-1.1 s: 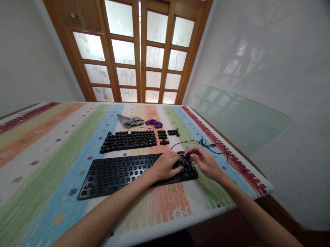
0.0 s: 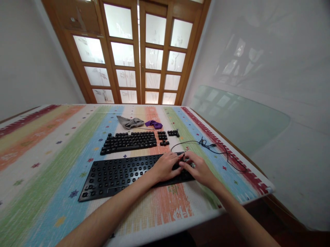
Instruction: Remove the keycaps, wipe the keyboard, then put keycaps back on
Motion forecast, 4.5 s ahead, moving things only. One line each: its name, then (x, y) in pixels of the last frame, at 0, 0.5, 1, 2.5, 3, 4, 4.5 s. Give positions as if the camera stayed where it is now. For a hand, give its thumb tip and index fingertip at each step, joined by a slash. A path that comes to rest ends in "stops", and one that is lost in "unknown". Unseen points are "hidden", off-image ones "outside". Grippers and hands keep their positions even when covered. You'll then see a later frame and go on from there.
wire keycap puller: (184, 157) (181, 148) (182, 145) (192, 138) (194, 137) (191, 140) (192, 144)
black keycap: (180, 161) (180, 158) (175, 153) (171, 137) (171, 136) (171, 135) (174, 135)
left hand: (182, 168)/(182, 165) (182, 167)/(181, 165) (181, 157)/(177, 153) (170, 139)/(173, 139) (169, 138)/(171, 139) (170, 137)/(171, 137) (176, 150)/(177, 151)
right hand: (181, 163)/(181, 162) (179, 151)/(180, 154) (183, 144)/(181, 143) (192, 136)/(190, 137) (192, 136)/(191, 138) (189, 140)/(188, 140) (190, 151)/(188, 149)

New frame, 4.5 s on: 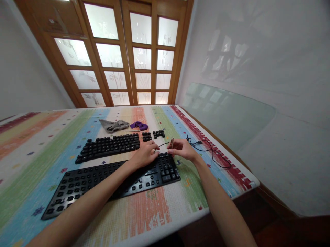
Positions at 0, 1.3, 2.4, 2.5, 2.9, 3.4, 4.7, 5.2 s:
wire keycap puller: (171, 145) (167, 151) (165, 147) (166, 146) (168, 143) (172, 150) (174, 147) (174, 148)
black keycap: hidden (165, 161) (158, 154) (158, 153) (158, 151) (160, 142) (159, 137) (159, 137)
left hand: (158, 152)/(160, 152) (161, 162)/(163, 162) (161, 158)/(161, 149) (161, 157)/(160, 149) (158, 154)/(159, 151) (161, 145)/(162, 143) (159, 140)/(160, 141) (159, 138)/(159, 139)
right hand: (168, 152)/(168, 150) (164, 161)/(161, 156) (166, 149)/(165, 146) (166, 148)/(166, 145) (167, 143)/(168, 141) (171, 153)/(171, 147) (171, 153)/(171, 152) (171, 149)/(172, 152)

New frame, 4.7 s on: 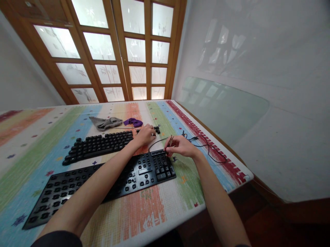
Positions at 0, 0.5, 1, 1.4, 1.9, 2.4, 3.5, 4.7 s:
wire keycap puller: (169, 145) (169, 145) (170, 146) (167, 149) (164, 148) (165, 143) (165, 140) (167, 137)
black keycap: hidden hidden hidden (164, 159) (164, 159) (162, 151) (155, 146) (156, 133)
left hand: (154, 137)/(155, 138) (154, 135)/(154, 136) (153, 135)/(154, 132) (161, 154)/(161, 153) (161, 155)/(163, 156) (155, 157)/(163, 144) (156, 148)/(157, 148) (156, 135)/(156, 136)
right hand: (165, 151)/(166, 149) (165, 147)/(167, 149) (165, 149)/(168, 151) (163, 156)/(166, 156) (160, 155)/(163, 156) (165, 137)/(163, 142) (164, 137)/(163, 139) (165, 134)/(165, 137)

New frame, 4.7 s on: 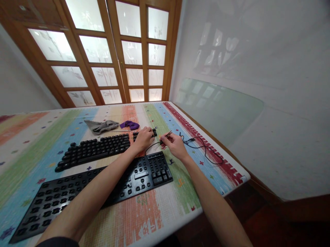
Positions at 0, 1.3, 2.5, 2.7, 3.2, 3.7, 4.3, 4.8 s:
wire keycap puller: (163, 140) (161, 151) (154, 160) (153, 156) (154, 155) (154, 153) (156, 146) (167, 135)
black keycap: hidden hidden (151, 169) (152, 169) (148, 164) (145, 161) (146, 153) (143, 133)
left hand: (153, 137)/(153, 138) (150, 142)/(150, 140) (148, 169)/(153, 168) (148, 170)/(152, 169) (146, 169)/(148, 152) (149, 169)/(149, 151) (148, 156)/(147, 154) (147, 135)/(144, 130)
right hand: (161, 137)/(161, 140) (158, 152)/(157, 155) (150, 169)/(149, 169) (148, 159)/(150, 163) (154, 153)/(150, 154) (157, 152)/(151, 151) (157, 144)/(155, 144) (169, 131)/(166, 132)

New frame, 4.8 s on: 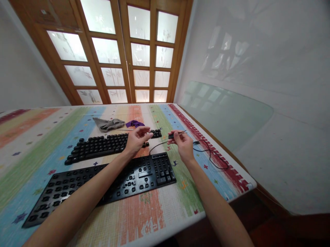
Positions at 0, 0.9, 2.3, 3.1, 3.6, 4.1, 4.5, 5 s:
wire keycap puller: (172, 136) (172, 138) (163, 162) (164, 153) (163, 149) (162, 147) (164, 144) (167, 142)
black keycap: (149, 133) (152, 139) stops
black keycap: hidden hidden (160, 168) (161, 166) (156, 157) (153, 153) (153, 148) (156, 140)
left hand: (153, 135)/(150, 130) (150, 140)/(153, 141) (155, 161)/(157, 161) (152, 158)/(157, 156) (158, 163)/(156, 145) (155, 157)/(155, 154) (153, 151)/(154, 148) (156, 141)/(158, 142)
right hand: (175, 132)/(172, 133) (171, 133)/(170, 136) (161, 169)/(164, 169) (161, 150)/(161, 154) (165, 145)/(161, 147) (165, 143)/(161, 146) (164, 140)/(163, 144) (167, 138)/(166, 142)

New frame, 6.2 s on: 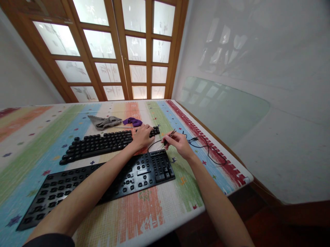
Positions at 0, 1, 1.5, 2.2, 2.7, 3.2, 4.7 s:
wire keycap puller: (167, 140) (167, 154) (166, 158) (165, 148) (171, 139) (178, 134) (174, 136)
black keycap: hidden (164, 164) (164, 164) (165, 162) (166, 157) (166, 152) (159, 139)
left hand: (152, 136)/(154, 132) (156, 152)/(156, 155) (155, 151)/(155, 155) (156, 152)/(155, 156) (156, 156)/(159, 151) (166, 156)/(169, 155) (160, 139)/(159, 140)
right hand: (165, 137)/(164, 141) (165, 161)/(166, 165) (165, 168)/(161, 166) (160, 147)/(160, 151) (170, 133)/(167, 138) (180, 125)/(175, 131) (174, 128)/(171, 135)

